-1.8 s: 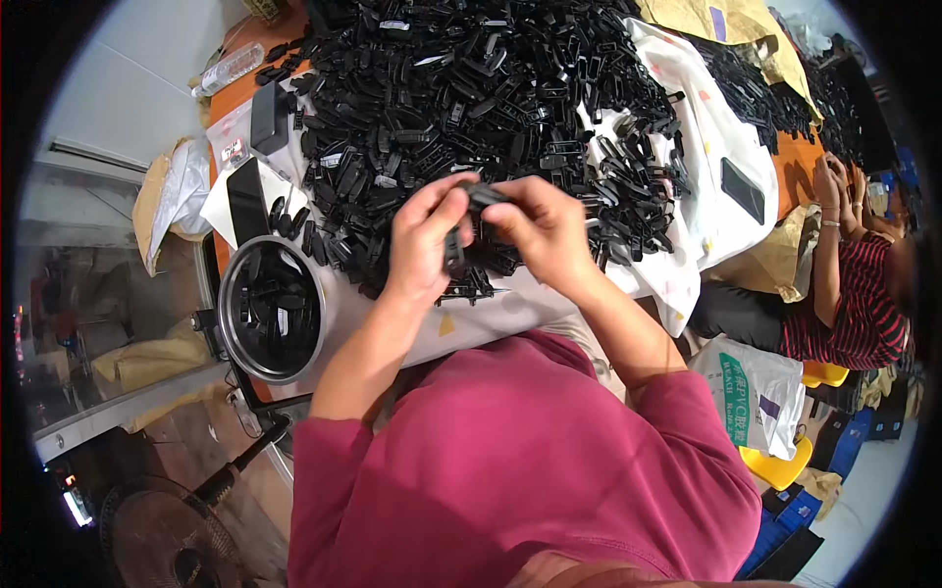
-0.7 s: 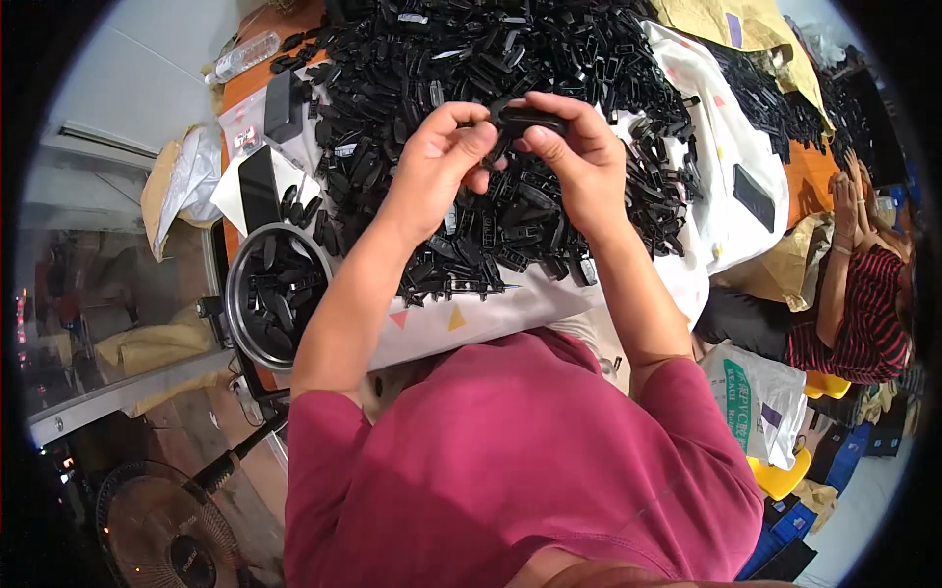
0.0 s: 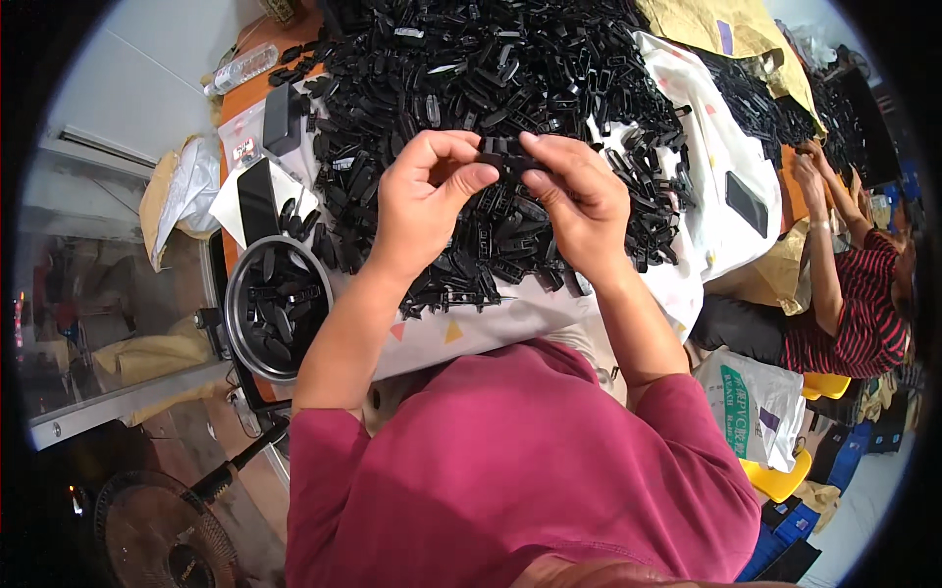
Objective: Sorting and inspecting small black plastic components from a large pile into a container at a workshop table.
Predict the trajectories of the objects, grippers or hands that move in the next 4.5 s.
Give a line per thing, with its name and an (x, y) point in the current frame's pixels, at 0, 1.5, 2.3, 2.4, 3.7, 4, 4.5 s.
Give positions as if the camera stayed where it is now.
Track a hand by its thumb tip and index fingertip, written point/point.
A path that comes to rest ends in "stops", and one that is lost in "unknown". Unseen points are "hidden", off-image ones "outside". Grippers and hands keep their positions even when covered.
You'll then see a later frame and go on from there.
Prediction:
black plastic clip: hidden hidden (519, 153) (521, 151) (510, 166) (364, 145) hidden
left hand: (492, 171)/(479, 141) (443, 110)/(420, 104) (508, 161)/(504, 125) (512, 164)/(509, 128) (485, 149)/(495, 144) (368, 108)/(368, 107) (433, 146)/(416, 140)
right hand: (529, 176)/(526, 139) (564, 130)/(579, 123) (561, 139)/(541, 118) (561, 137)/(541, 118) (518, 181)/(525, 172) (565, 111)/(571, 100) (549, 132)/(551, 109)

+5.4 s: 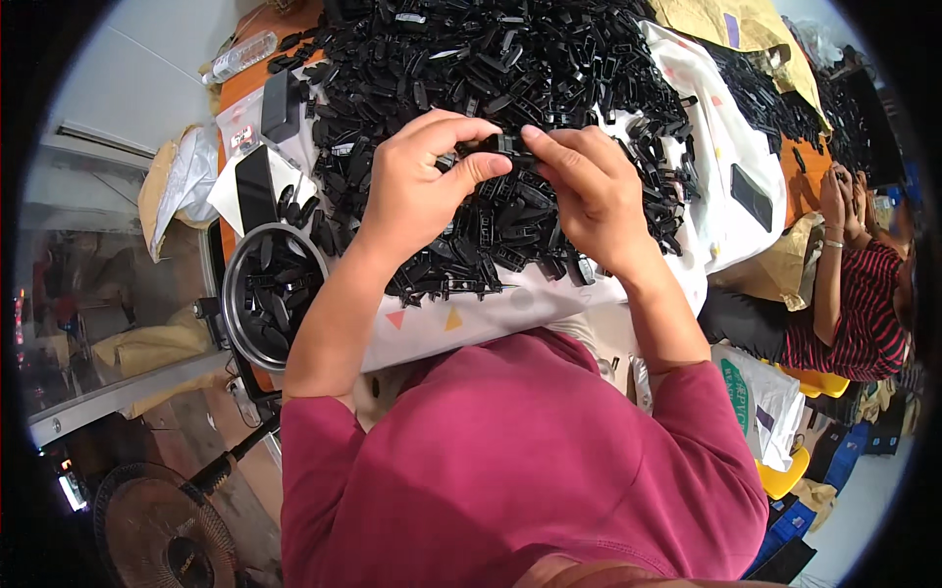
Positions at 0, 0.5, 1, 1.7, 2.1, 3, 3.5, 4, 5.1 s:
black plastic clip: (502, 147) (523, 159) hidden hidden hidden hidden hidden hidden hidden
black plastic clip: hidden hidden hidden (472, 133) (508, 137) (511, 147) (507, 159) hidden hidden
black plastic clip frame: hidden hidden hidden (546, 122) (532, 139) (529, 151) (517, 164) hidden hidden
left hand: (502, 160)/(495, 130) (511, 153)/(509, 133) (297, 247)/(265, 227) (450, 122)/(450, 118) (493, 157)/(489, 129) (504, 165)/(505, 129) (510, 174)/(510, 141) (381, 129)/(385, 122) (473, 148)/(476, 115)
right hand: (555, 166)/(531, 129) (518, 177)/(524, 141) (567, 127)/(564, 108) (546, 130)/(542, 102) (539, 155)/(528, 118) (557, 164)/(536, 127) (544, 186)/(526, 152) (572, 121)/(586, 122) (495, 136)/(488, 104)

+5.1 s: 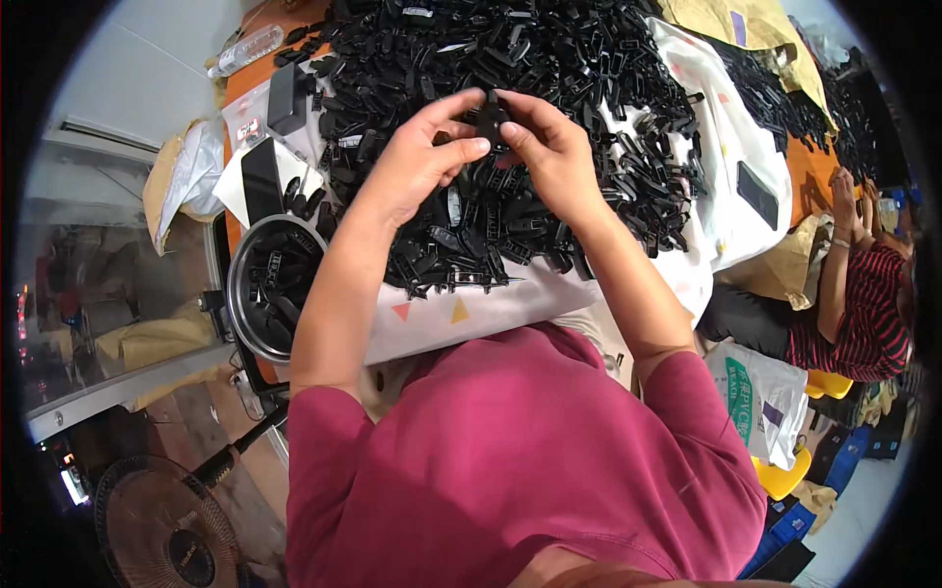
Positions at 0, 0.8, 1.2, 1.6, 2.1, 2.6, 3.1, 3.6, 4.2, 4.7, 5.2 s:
black plastic clip: (492, 121) (514, 141) (508, 164) hidden hidden hidden hidden (464, 229) hidden hidden hidden
black plastic clip: hidden hidden hidden hidden hidden (501, 123) (516, 142) (503, 168) hidden hidden hidden
left hand: (482, 139)/(485, 107) (507, 166)/(501, 132) (491, 150)/(506, 143) (349, 120)/(346, 118) (398, 136)/(386, 125) (506, 131)/(502, 104) (510, 148)/(505, 116) (473, 161)/(482, 145) (338, 181)/(313, 154) (455, 148)/(443, 137) (485, 126)/(499, 101)
right hand: (504, 128)/(497, 96) (557, 167)/(535, 134) (512, 188)/(517, 178) (596, 122)/(613, 121) (599, 104)/(599, 98) (537, 150)/(519, 119) (554, 160)/(534, 129) (522, 182)/(520, 169) (583, 135)/(595, 133) (575, 118)/(579, 103) (536, 132)/(538, 111)

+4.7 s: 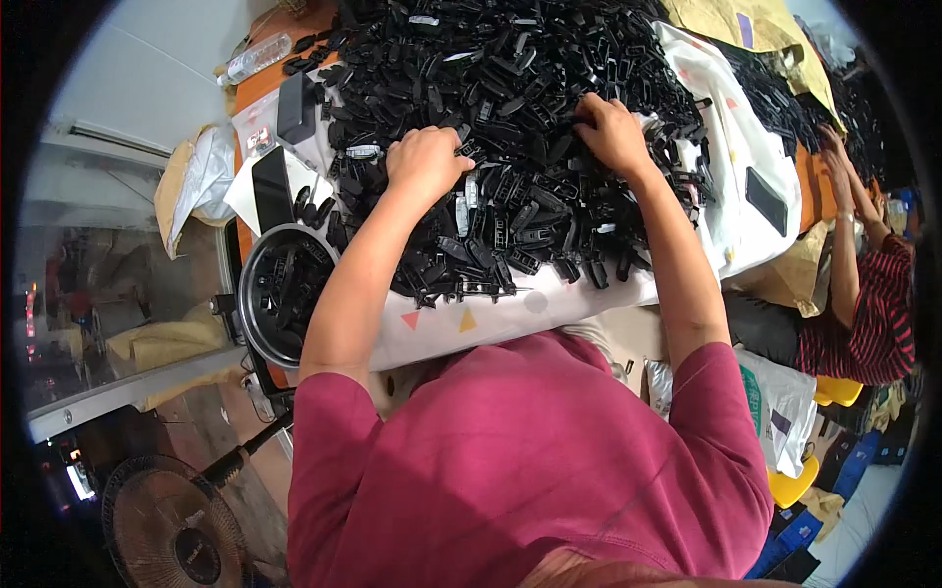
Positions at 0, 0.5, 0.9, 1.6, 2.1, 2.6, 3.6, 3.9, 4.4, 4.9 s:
black plastic clip: hidden (512, 133) (514, 145) (519, 175) hidden hidden hidden hidden hidden hidden
black plastic clip: hidden hidden hidden hidden hidden (512, 125) (528, 150) (525, 158) hidden hidden
left hand: (462, 158)/(450, 147) (489, 137)/(503, 112) (514, 164)/(514, 130) (496, 165)/(511, 150) (434, 126)/(423, 117) (500, 146)/(497, 111) (523, 170)/(517, 137) (511, 155)/(518, 139) (391, 122)/(382, 113) (456, 147)/(442, 138)
right hand: (581, 126)/(585, 111) (539, 143)/(541, 122) (556, 162)/(540, 128) (526, 190)/(526, 168) (577, 110)/(597, 105) (547, 144)/(552, 108) (566, 181)/(550, 143) (534, 182)/(535, 156) (565, 96)/(559, 78) (577, 111)/(584, 109)

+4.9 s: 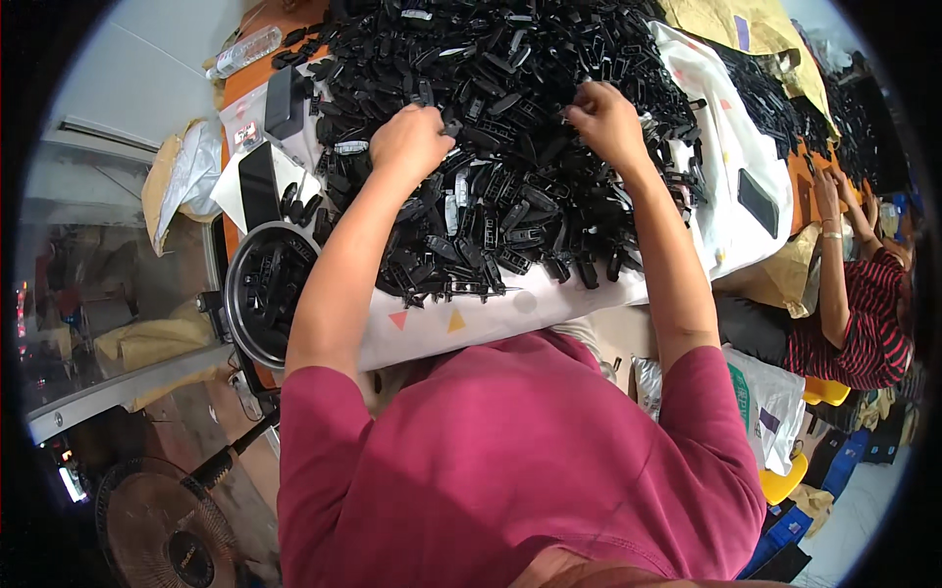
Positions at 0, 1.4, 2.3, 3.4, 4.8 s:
left hand: (448, 143)/(433, 134) (524, 160)/(507, 123) (524, 165)/(519, 132) (475, 121)/(466, 107) (514, 149)/(510, 122)
right hand: (573, 110)/(579, 108) (570, 126)/(565, 136) (536, 155)/(551, 146) (543, 123)/(551, 105) (552, 120)/(541, 127)

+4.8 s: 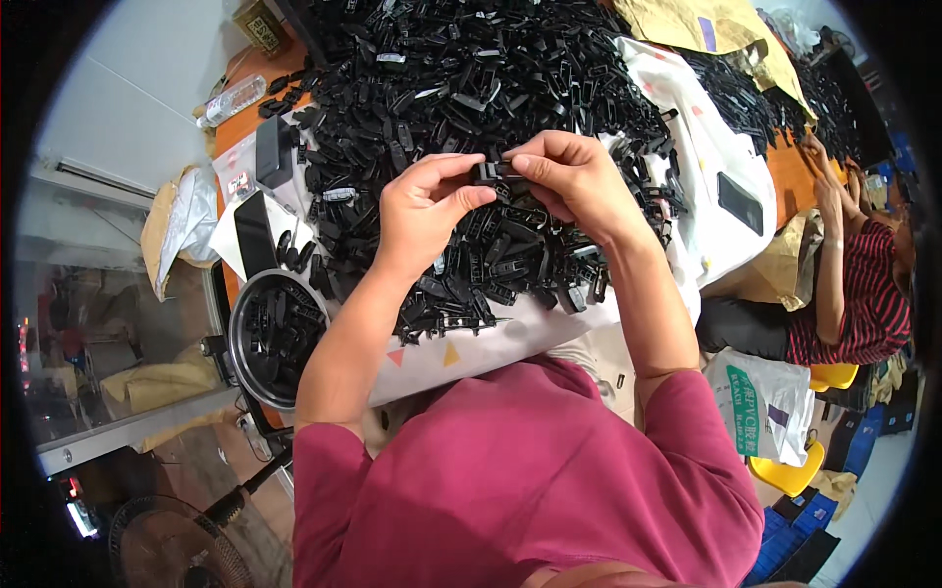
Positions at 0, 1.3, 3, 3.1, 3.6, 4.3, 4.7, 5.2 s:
black plastic clip: (495, 171) (448, 207) hidden hidden hidden hidden hidden hidden
black plastic clip: hidden hidden (489, 164) (502, 168) (500, 181) (470, 188) hidden hidden
left hand: (486, 189)/(480, 163) (424, 179)/(441, 173) (472, 172)/(480, 154) (483, 193)/(495, 152) (493, 199)/(483, 166) (445, 176)/(468, 178) (467, 186)/(461, 177) (478, 180)/(477, 174)
right hand: (519, 157)/(509, 164) (492, 192)/(505, 191) (524, 169)/(515, 142) (536, 163)/(520, 141) (538, 194)/(524, 163) (483, 199)/(484, 177) (553, 130)/(561, 116) (500, 180)/(501, 161)

